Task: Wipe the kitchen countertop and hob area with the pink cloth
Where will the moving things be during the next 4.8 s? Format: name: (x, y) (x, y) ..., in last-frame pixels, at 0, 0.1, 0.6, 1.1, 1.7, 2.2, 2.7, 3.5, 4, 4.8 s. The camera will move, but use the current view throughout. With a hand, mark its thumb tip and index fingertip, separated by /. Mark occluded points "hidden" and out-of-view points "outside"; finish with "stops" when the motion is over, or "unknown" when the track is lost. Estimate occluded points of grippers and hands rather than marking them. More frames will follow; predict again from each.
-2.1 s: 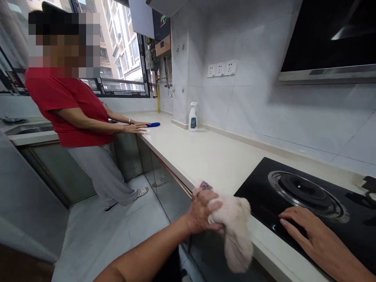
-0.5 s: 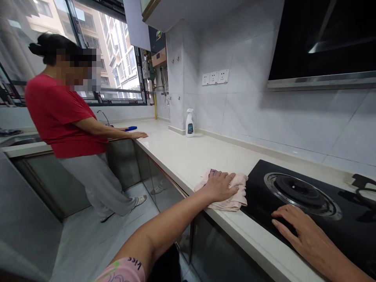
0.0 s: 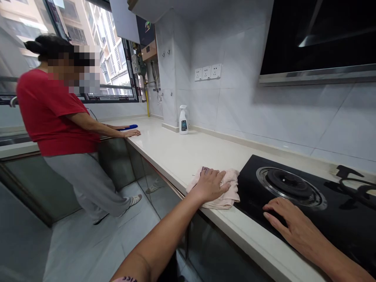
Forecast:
pink cloth: (218, 189) (218, 189) (218, 188) (201, 182) (202, 154) (239, 154) (231, 167) (192, 161) (217, 154) (247, 163)
left hand: (230, 186)/(226, 174) (230, 186)/(226, 174) (230, 186)/(226, 175) (204, 176)/(203, 166) (206, 151)/(202, 147) (247, 152)/(241, 147) (237, 165)/(236, 159) (195, 157)/(193, 151) (221, 152)/(216, 147) (253, 162)/(252, 155)
right hand: (265, 216)/(262, 212) (265, 216)/(263, 212) (266, 216)/(263, 211) (266, 218)/(262, 212) (258, 219)/(255, 206) (255, 218)/(254, 206) (264, 212)/(258, 205) (262, 217)/(256, 208) (255, 216)/(255, 207) (262, 205)/(259, 199)

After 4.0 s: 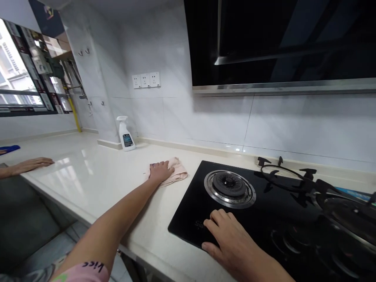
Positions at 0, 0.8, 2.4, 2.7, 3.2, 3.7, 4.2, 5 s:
pink cloth: (169, 171) (198, 174) (151, 225) (121, 209) (161, 232) (161, 239) (157, 251) (208, 223)
left hand: (172, 168)/(168, 163) (203, 173)/(202, 165) (152, 225)/(153, 206) (127, 206)/(125, 193) (169, 226)/(167, 209) (167, 236)/(167, 216) (163, 248)/(163, 227) (182, 211)/(182, 192)
right hand: (205, 244)/(204, 231) (210, 227)/(208, 219) unknown

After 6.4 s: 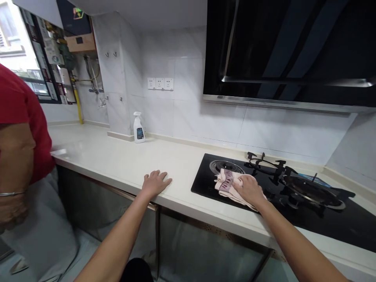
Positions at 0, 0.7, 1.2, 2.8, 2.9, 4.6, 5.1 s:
pink cloth: (236, 188) (226, 190) (211, 191) hidden (328, 236) hidden (268, 201)
right hand: (233, 183)/(236, 180) (214, 187)/(222, 180) (208, 190)/(212, 183) unknown

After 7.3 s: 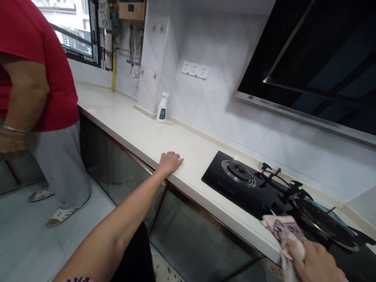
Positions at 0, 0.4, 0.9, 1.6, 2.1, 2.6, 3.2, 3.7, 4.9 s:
pink cloth: (287, 239) (226, 200) (196, 186) (196, 181) (183, 176) (142, 150) (170, 162) (189, 164) (192, 163)
left hand: (182, 159)/(179, 159) (183, 159)/(180, 160) (182, 157)/(180, 160) (218, 197)/(214, 181) (198, 181)/(198, 172) (160, 149)/(158, 146) (186, 165)/(184, 159) (202, 169)/(203, 165) (217, 206)/(220, 196)
right hand: (283, 242)/(284, 240) (218, 187)/(220, 184) (184, 175)/(187, 172) (234, 187)/(233, 183) (232, 203)/(233, 193) (231, 199)/(233, 191) (230, 197)/(233, 190) (231, 194)/(233, 189) (232, 194)/(232, 187)

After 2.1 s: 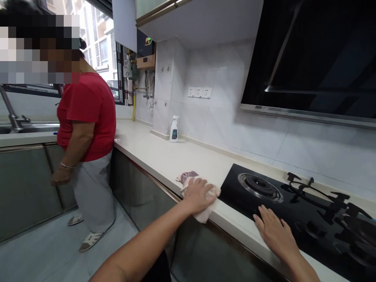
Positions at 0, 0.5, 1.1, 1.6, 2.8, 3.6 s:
pink cloth: (198, 193) (159, 169) (185, 178) (202, 179) stops
left hand: (215, 197)/(213, 187) (175, 167)/(173, 164) (201, 181)/(198, 175) (218, 184)/(219, 180) (239, 226)/(241, 213) (244, 223)/(245, 212)
right hand: (258, 222)/(259, 210) (256, 218)/(257, 208) (254, 215)/(256, 206) (254, 212)/(256, 205) (255, 211)/(254, 203) unknown

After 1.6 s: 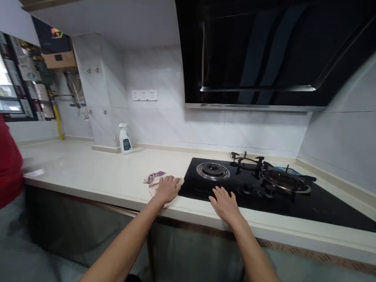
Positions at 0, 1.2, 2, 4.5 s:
left hand: (179, 185)/(180, 181) (201, 215)/(200, 204) (204, 211)/(204, 201) (299, 230)/(296, 222)
right hand: (211, 197)/(212, 190) (210, 196)/(210, 189) outside outside

